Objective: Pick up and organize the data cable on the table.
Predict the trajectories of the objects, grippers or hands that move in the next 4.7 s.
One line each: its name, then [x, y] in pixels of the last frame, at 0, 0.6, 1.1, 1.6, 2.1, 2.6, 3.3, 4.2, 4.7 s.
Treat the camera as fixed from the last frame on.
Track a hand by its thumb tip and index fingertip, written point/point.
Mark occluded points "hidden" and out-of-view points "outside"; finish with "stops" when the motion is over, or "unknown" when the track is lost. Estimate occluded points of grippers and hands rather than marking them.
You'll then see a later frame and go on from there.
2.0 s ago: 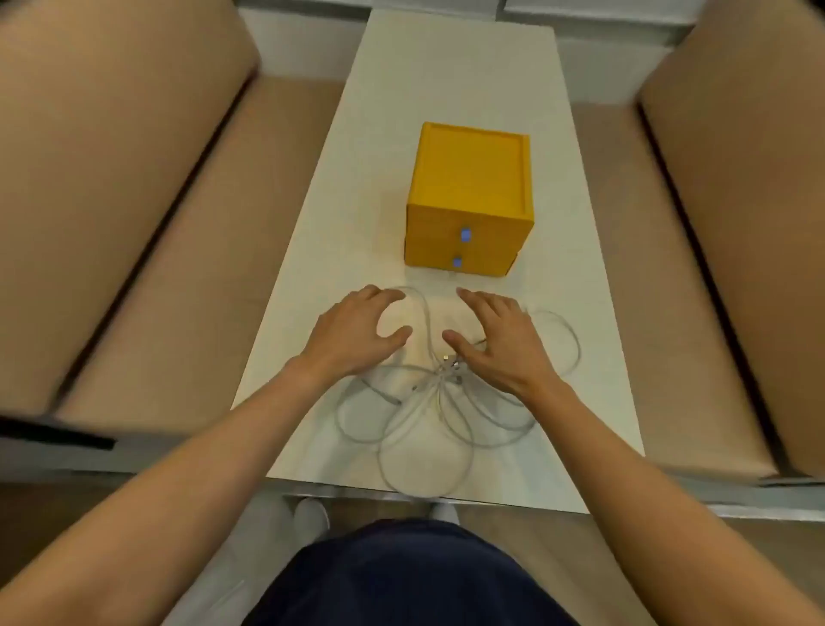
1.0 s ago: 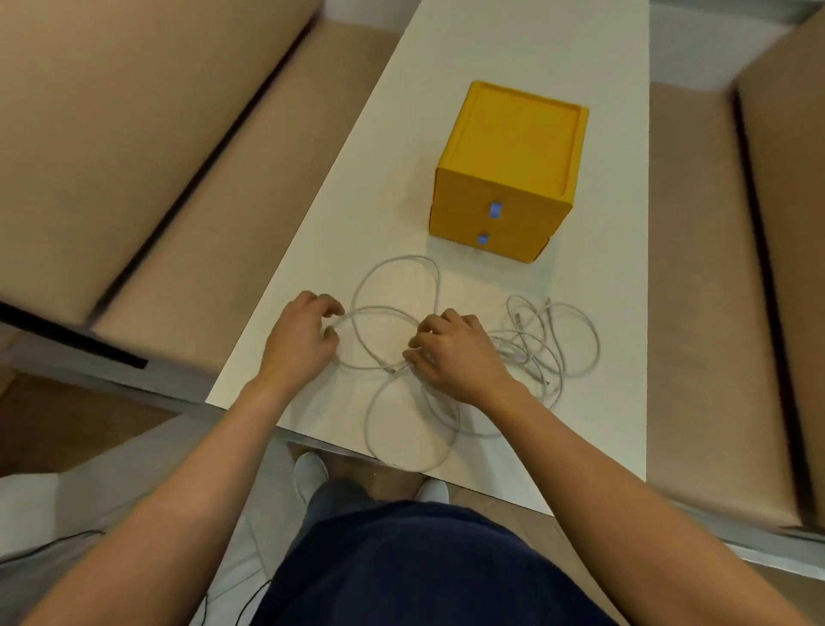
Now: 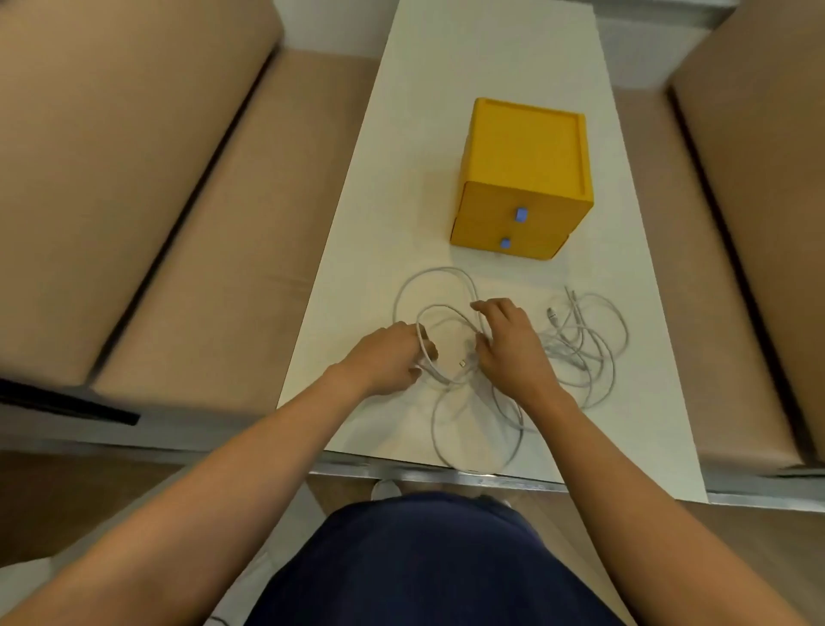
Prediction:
bunch of white data cables: [483, 361] [491, 357] [499, 361] [516, 350] [504, 344] [526, 341] [508, 337] [519, 341] [522, 350]
left hand: [413, 367]/[433, 360] [413, 349]/[410, 343] [404, 309]/[407, 312] [378, 279]/[376, 285] [389, 256]/[370, 278] [415, 237]/[429, 229] [410, 242]/[407, 257] [405, 249]/[406, 268] [434, 189]/[444, 212]
right hand: [485, 339]/[476, 308] [504, 323]/[490, 318] [453, 335]/[454, 290] [435, 360]/[434, 334] [522, 232]/[504, 234] [369, 304]/[375, 244] [456, 215]/[452, 224] [470, 208]/[465, 220] [435, 267]/[424, 265]

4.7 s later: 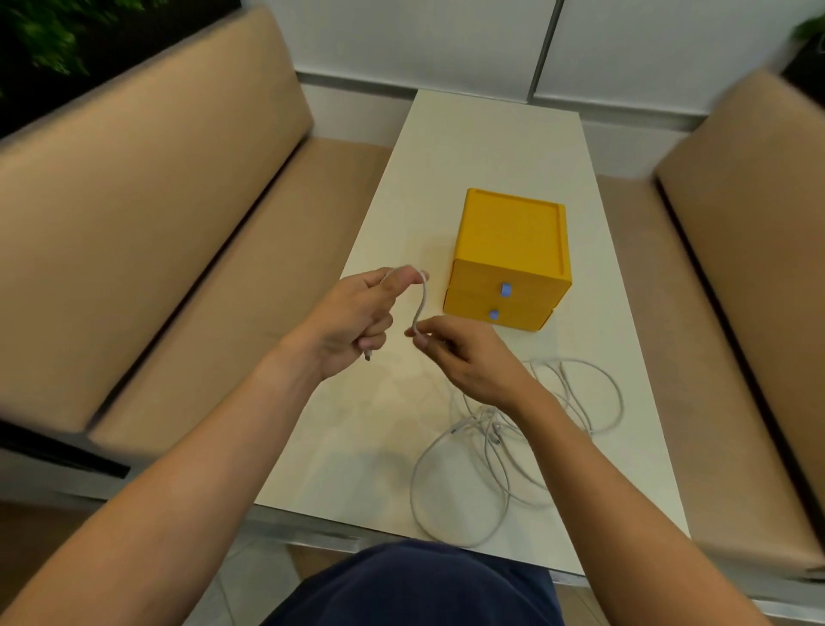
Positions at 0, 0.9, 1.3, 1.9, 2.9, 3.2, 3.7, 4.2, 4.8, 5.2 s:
bunch of white data cables: [490, 419] [484, 416] [488, 411] [481, 406] [500, 397] [510, 393] [491, 398] [477, 399] [474, 403] [474, 407]
left hand: [414, 270]/[425, 289] [440, 291]/[436, 297] [427, 246]/[435, 262] [461, 287]/[457, 269] [467, 264]/[470, 270] [486, 312]/[489, 295] [409, 311]/[452, 281] [395, 237]/[387, 216] [323, 164]/[362, 199] [306, 168]/[353, 203]
right hand: [417, 336]/[408, 334] [439, 295]/[445, 235] [449, 324]/[455, 275] [475, 275]/[462, 261] [613, 287]/[594, 270] [624, 274]/[617, 267] [497, 262]/[499, 240] [429, 279]/[420, 284] [419, 273]/[427, 239] [442, 359]/[452, 362]

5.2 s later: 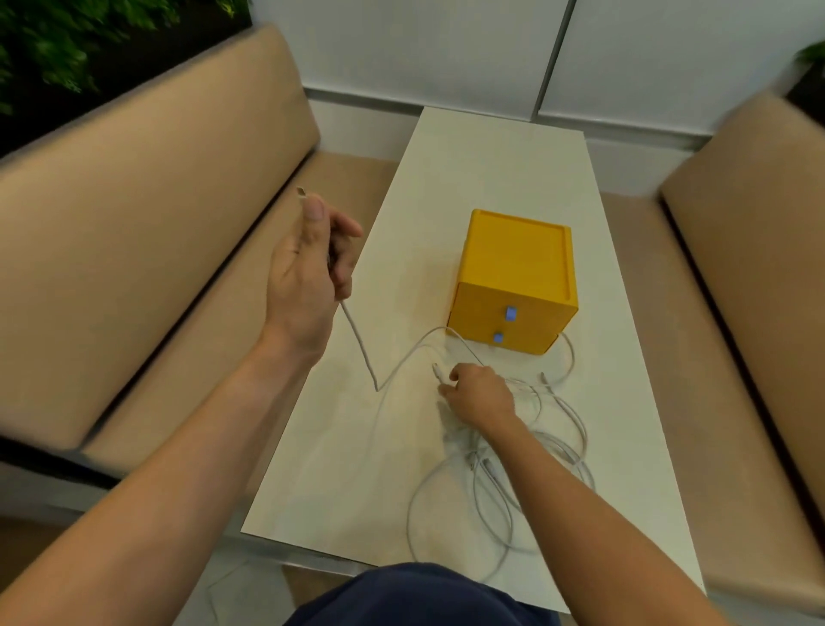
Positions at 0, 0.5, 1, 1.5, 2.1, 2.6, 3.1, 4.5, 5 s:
bunch of white data cables: [477, 439] [479, 428] [478, 433] [490, 433] [485, 430] [485, 413] [501, 418] [514, 422] [519, 424]
left hand: [309, 198]/[357, 234] [368, 234]/[405, 255] [406, 247]/[439, 281] [296, 176]/[312, 235] [492, 289]/[479, 306] [431, 258]/[421, 267] [411, 232]/[403, 247] [450, 286]/[440, 298] [453, 288]/[443, 300]
right hand: [444, 384]/[455, 386] [475, 310]/[475, 313] [415, 300]/[433, 288] [526, 350]/[562, 370] [511, 288]/[497, 275] [562, 319]/[564, 317] [657, 265]/[643, 313] [676, 257]/[685, 307] [738, 246]/[722, 280]

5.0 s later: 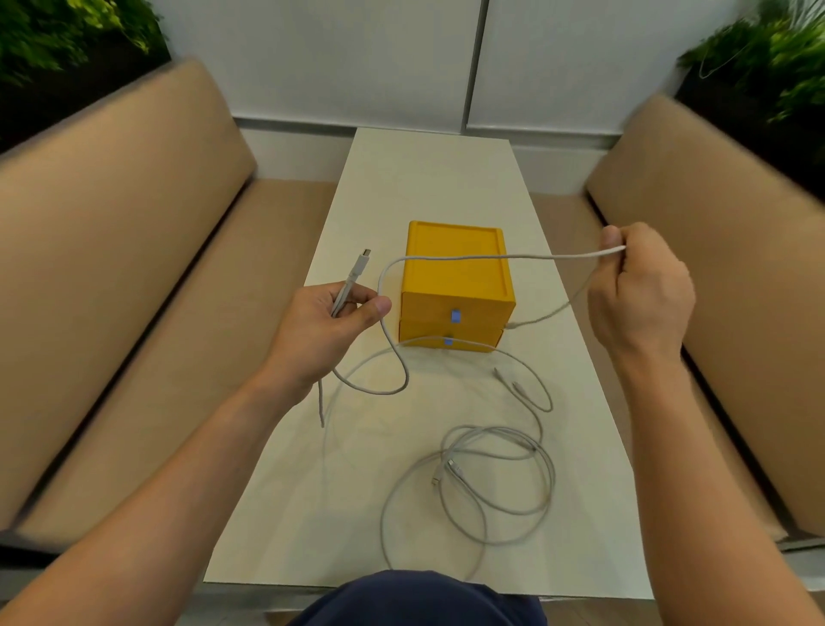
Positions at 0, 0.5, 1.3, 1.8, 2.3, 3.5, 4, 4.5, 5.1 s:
bunch of white data cables: [464, 419] [465, 424] [440, 437] [432, 439] [456, 435] [425, 430] [438, 426] [429, 393] [445, 388]
left hand: [386, 299]/[378, 311] [392, 300]/[384, 312] [348, 286]/[365, 310] [347, 282]/[356, 327] [363, 280]/[385, 305] [316, 228]/[340, 272] [370, 263]/[373, 309] [318, 219]/[315, 255] [356, 284]/[347, 314]
right hand: [626, 232]/[620, 262] [617, 256]/[614, 233] [488, 393]/[483, 383] [446, 457]/[441, 453] [533, 289]/[527, 276] [379, 406]/[390, 396] [429, 319]/[439, 349] [482, 415]/[483, 420] [626, 210]/[612, 261]

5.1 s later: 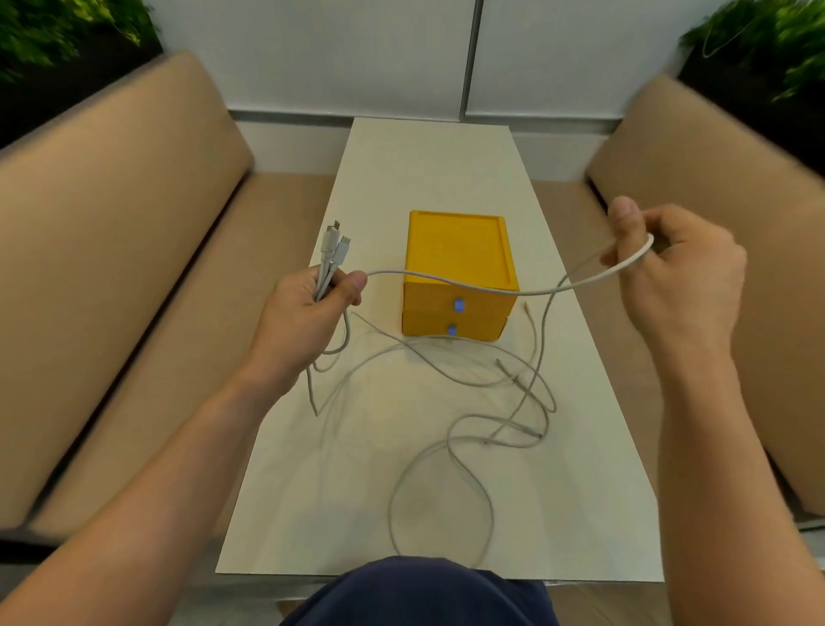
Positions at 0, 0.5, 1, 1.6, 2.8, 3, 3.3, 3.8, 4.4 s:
bunch of white data cables: [451, 377] [448, 370] [447, 362] [456, 384] [461, 425] [457, 416] [432, 399] [410, 388] [416, 379]
left hand: [359, 274]/[350, 305] [363, 270]/[356, 302] [374, 276]/[369, 305] [390, 297]/[385, 325] [373, 277]/[387, 321] [370, 275]/[389, 315] [363, 266]/[393, 302] [373, 250]/[390, 281] [376, 243]/[396, 280]
right hand: [634, 191]/[619, 244] outside [634, 175]/[644, 158] [553, 389]/[540, 380] [509, 382]/[538, 412] [522, 315]/[525, 340] [474, 311]/[469, 315] [414, 374]/[412, 377] [390, 242]/[384, 225]

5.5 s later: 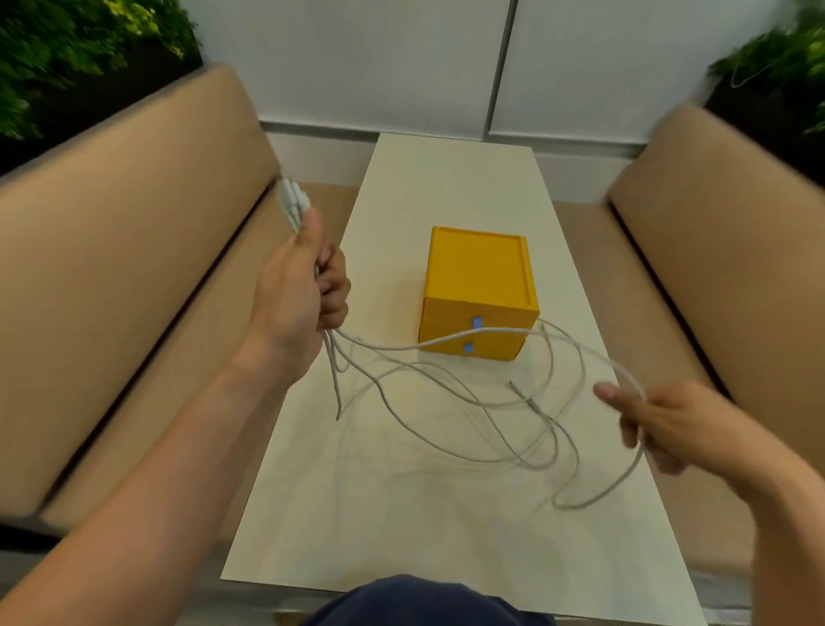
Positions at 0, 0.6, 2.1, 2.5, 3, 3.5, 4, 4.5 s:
bunch of white data cables: [458, 398] [459, 369] [462, 416] [471, 416] [467, 409] [476, 413] stops
left hand: [311, 207]/[316, 262] [365, 247]/[357, 291] [377, 258]/[366, 306] [390, 260]/[380, 308] [384, 260]/[374, 307] [400, 258]/[391, 305] [419, 257]/[413, 307] [415, 256]/[408, 303]
right hand: [596, 387]/[636, 449] [652, 247]/[675, 172] [591, 434]/[595, 436] [673, 377]/[672, 378] [673, 365]/[668, 365] [679, 359]/[670, 363] [652, 339]/[639, 337] [670, 304]/[662, 301]

